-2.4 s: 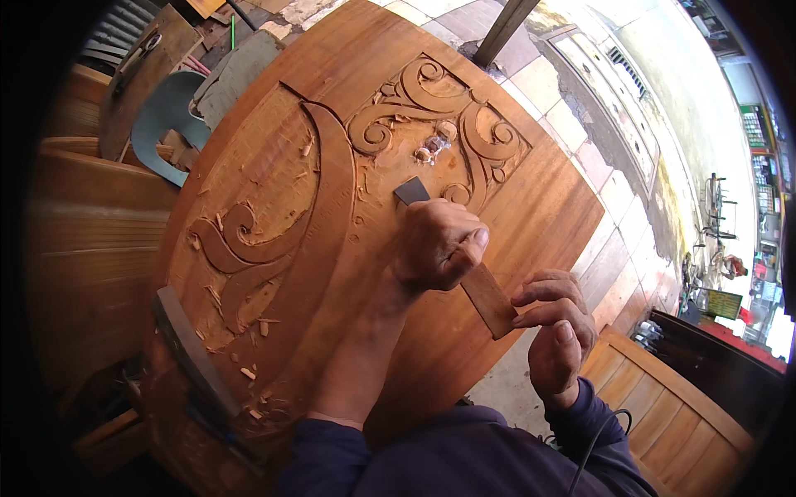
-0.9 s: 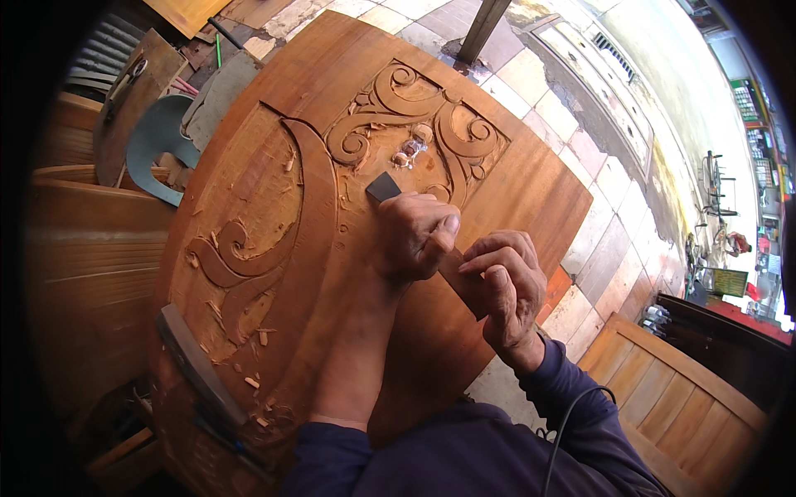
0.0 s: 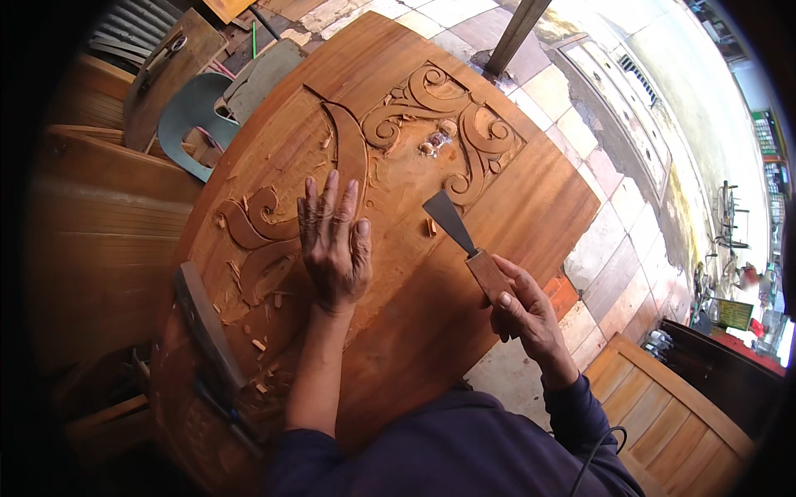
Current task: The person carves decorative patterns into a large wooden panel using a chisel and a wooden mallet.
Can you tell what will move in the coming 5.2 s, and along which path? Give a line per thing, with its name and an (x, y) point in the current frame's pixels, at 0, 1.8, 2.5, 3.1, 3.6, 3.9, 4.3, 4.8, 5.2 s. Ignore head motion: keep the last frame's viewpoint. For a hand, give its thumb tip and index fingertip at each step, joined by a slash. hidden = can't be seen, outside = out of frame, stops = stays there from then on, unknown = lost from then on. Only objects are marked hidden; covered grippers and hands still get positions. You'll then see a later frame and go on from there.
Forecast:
wide flat chisel with wooden handle: (474, 255) (452, 273) (454, 260) (449, 264) (458, 234) (453, 253) (502, 238) (410, 105) (397, 110)
left hand: (381, 222)/(369, 186) (483, 275)/(468, 278) (483, 263)/(467, 266) (477, 264)/(461, 270) (488, 239)/(474, 246) (487, 249)/(474, 257) (488, 213)/(486, 218) (341, 56)/(359, 40) (360, 47)/(369, 21)
right hand: (497, 293)/(490, 258) (475, 310)/(472, 296) (475, 296)/(473, 278) (468, 297)/(465, 286) (474, 267)/(469, 256) (479, 281)/(474, 270) (550, 286)/(532, 218) (408, 50)/(417, 29) (394, 56)/(391, 33)

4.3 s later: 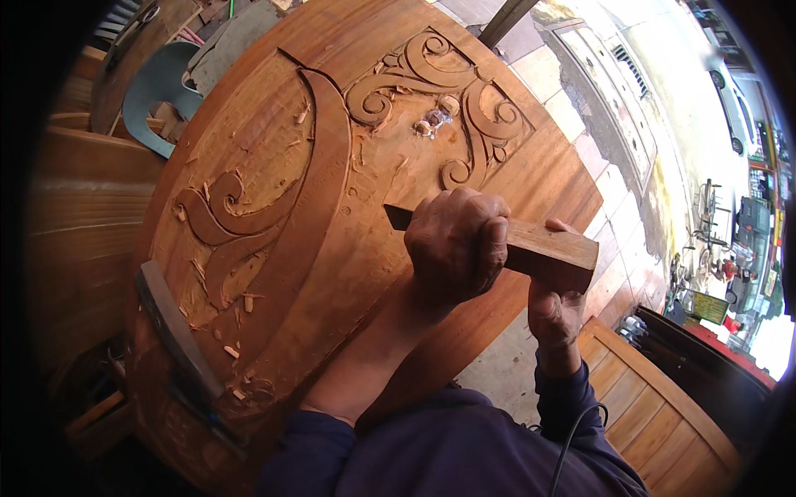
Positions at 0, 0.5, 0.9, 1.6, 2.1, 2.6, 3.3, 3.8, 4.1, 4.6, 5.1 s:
wide flat chisel with wooden handle: (510, 244) (403, 76) (388, 82) (386, 93) (389, 98) (381, 113) (376, 113) (366, 121) (366, 113) (424, 100) (409, 96)
left hand: (497, 215)/(492, 218) (326, 14)/outside (351, 4)/outside (360, 5)/(367, 4) (371, 12)/(371, 13) (366, 14)/(359, 27) (365, 14)/(351, 33) (350, 26)/(343, 43) (336, 18)/(330, 36) (306, 17)/(336, 11) (360, 8)/outside
right hand: (565, 307)/(541, 219) (408, 12)/outside (390, 18)/outside (386, 23)/outside (391, 31)/(384, 6) (386, 46)/(386, 19) (384, 43)/(383, 19) (371, 60)/(370, 32) (366, 44)/(362, 18) (443, 21)/(404, 27) (431, 26)/(429, 8)

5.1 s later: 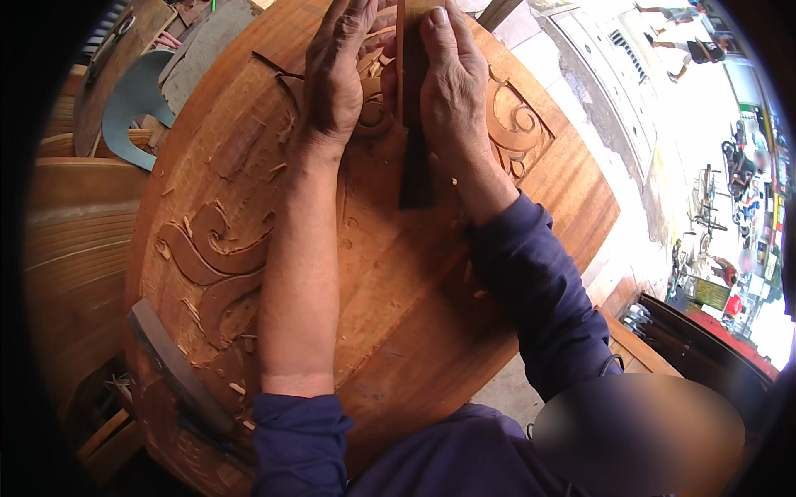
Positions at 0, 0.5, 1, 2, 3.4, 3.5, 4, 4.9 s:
wide flat chisel with wooden handle: (413, 99) (391, 126) (389, 138) (540, 287) (447, 310) (456, 319) (450, 310) (437, 301)
left hand: outside (370, 12)/(377, 15) (386, 26)/(379, 36) (357, 62)/(376, 26) (469, 281)/(450, 285) (472, 286)/(452, 294) (464, 269)/(443, 279) (450, 256)/(429, 265)
right hand: (438, 15)/outside (398, 42)/(397, 8) (398, 53)/(404, 21) (572, 323)/(594, 296) (500, 370)/(498, 312) (548, 385)/(514, 357) (521, 320)/(486, 309) (500, 315)/(468, 298)

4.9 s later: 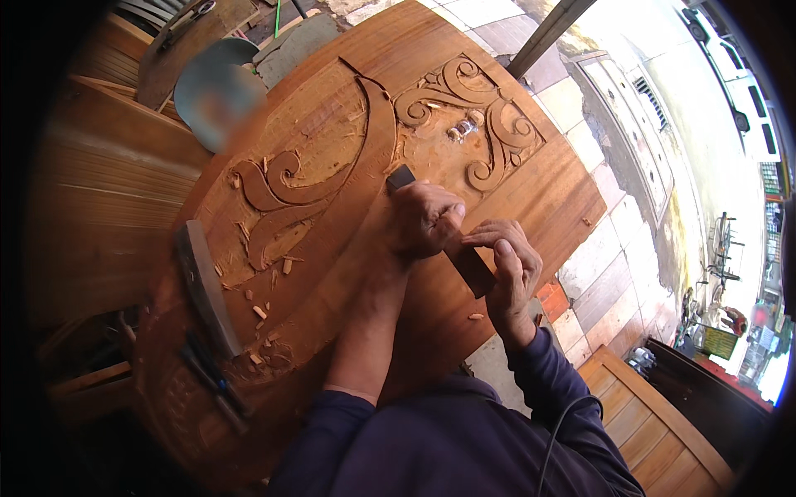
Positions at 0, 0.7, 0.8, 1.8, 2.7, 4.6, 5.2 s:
wide flat chisel with wooden handle: (449, 240) (456, 251) (456, 246) (461, 230) (483, 200) (448, 259) (448, 250)
left hand: (461, 210)/(446, 220) (466, 221)/(451, 236) (469, 219)/(455, 233) (466, 199)/(457, 215) (469, 161)/(470, 183) (464, 243)/(449, 248) (465, 235)/(451, 242)
right hand: (494, 243)/(472, 239) (520, 282)/(497, 267) (540, 301)/(511, 284) (543, 248)/(504, 238) (580, 181)/(537, 179) (499, 263)/(471, 269) (516, 268)/(483, 271)

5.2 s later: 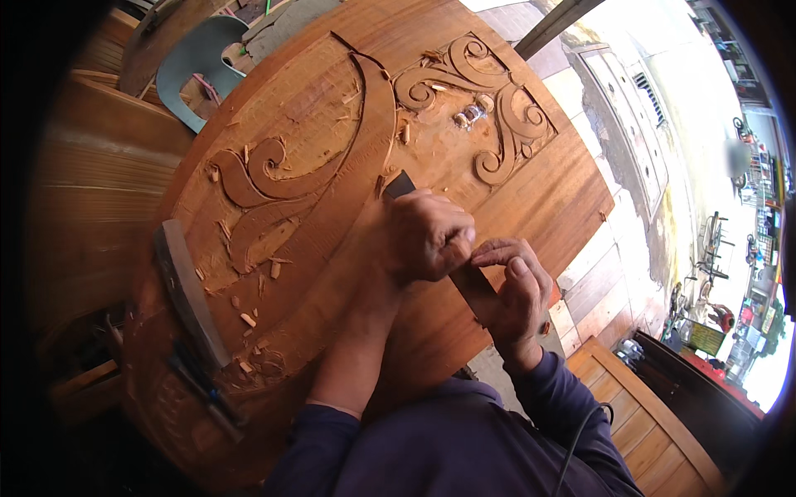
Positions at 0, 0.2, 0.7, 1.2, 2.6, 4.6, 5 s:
wide flat chisel with wooden handle: (450, 253) (452, 255) (455, 239) (474, 209) (433, 258) (451, 261) (453, 242)
left hand: (469, 237)/(452, 243) (468, 233)/(450, 239) (470, 215)/(454, 227) (470, 170)/(464, 193) (461, 254)/(448, 259) (460, 223)/(452, 237) (458, 209)/(452, 225)
right hand: (529, 279)/(489, 278) (530, 301)/(496, 296) (533, 258)/(501, 263) (585, 190)/(549, 198) (452, 288)/(439, 263) (530, 281)/(501, 274) (537, 257)/(504, 252)

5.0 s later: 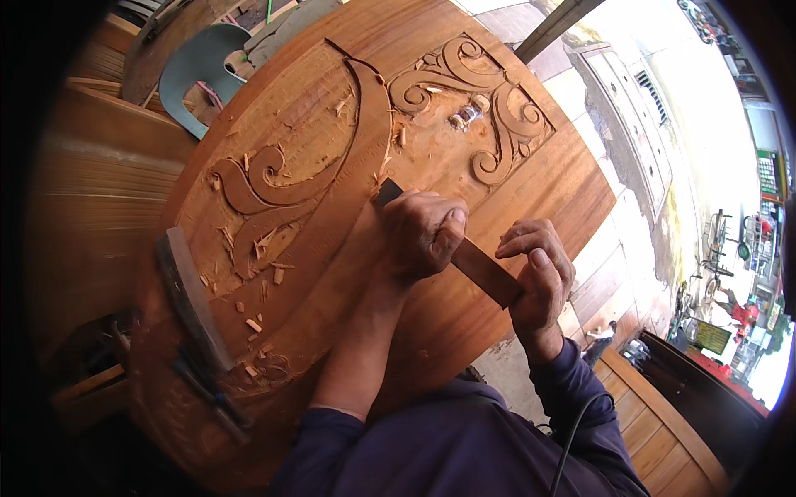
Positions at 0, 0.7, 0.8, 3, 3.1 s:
wide flat chisel with wooden handle: (455, 248) (429, 291) (445, 274) (462, 247) (466, 244)
left hand: (460, 215)/(454, 232) (466, 260)/(458, 261) (464, 252)/(458, 258) (473, 210)/(461, 226) (474, 206)/(461, 222)
right hand: (537, 263)/(505, 258) (459, 299)/(457, 267) (460, 292)/(455, 270) (564, 284)/(524, 284) (559, 273)/(518, 276)

